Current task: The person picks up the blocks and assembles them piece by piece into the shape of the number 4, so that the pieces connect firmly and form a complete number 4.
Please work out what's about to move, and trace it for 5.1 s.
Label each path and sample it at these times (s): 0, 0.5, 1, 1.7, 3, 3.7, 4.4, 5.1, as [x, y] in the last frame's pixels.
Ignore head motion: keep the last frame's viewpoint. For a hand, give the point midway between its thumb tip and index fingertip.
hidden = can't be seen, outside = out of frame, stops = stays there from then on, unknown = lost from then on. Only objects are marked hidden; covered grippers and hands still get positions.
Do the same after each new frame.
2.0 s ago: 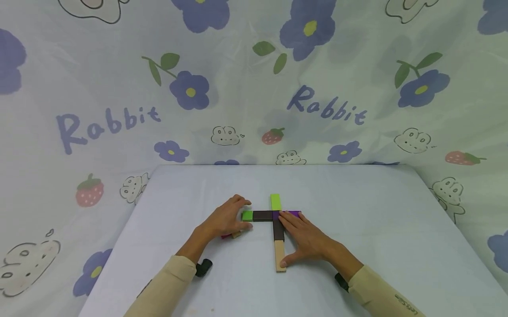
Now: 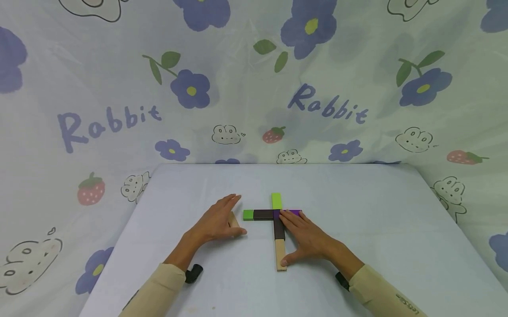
long natural wood block: [234, 223] [234, 223] [234, 223] [235, 223] [233, 217] [238, 209] [239, 205] [243, 199]
left hand: [234, 215] [229, 216] [227, 220] [227, 225] [226, 217] [229, 208] [231, 204] [235, 198]

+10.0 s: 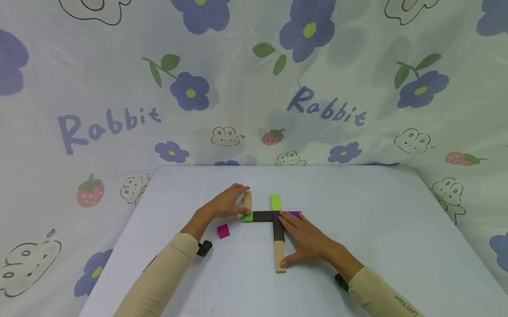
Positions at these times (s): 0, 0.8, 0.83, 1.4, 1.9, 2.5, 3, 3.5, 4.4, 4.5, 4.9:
left hand: [241, 201] [234, 204] [234, 204] [231, 210] [228, 219] [222, 228] [219, 231] [217, 233] [218, 230] [218, 229] [218, 225]

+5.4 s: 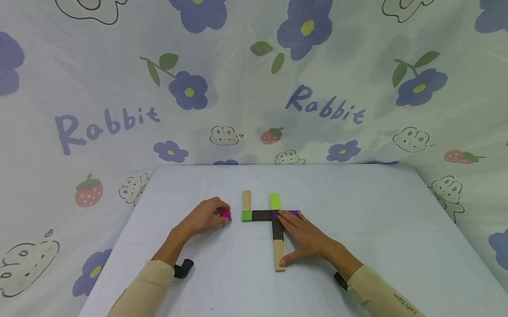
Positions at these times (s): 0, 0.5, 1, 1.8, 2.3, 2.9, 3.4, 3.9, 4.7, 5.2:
small magenta block: [225, 215] [228, 206] [231, 200] [237, 191] [241, 186] [245, 184] stops
left hand: [219, 218] [221, 209] [225, 201] [231, 192] [235, 188] [239, 185] stops

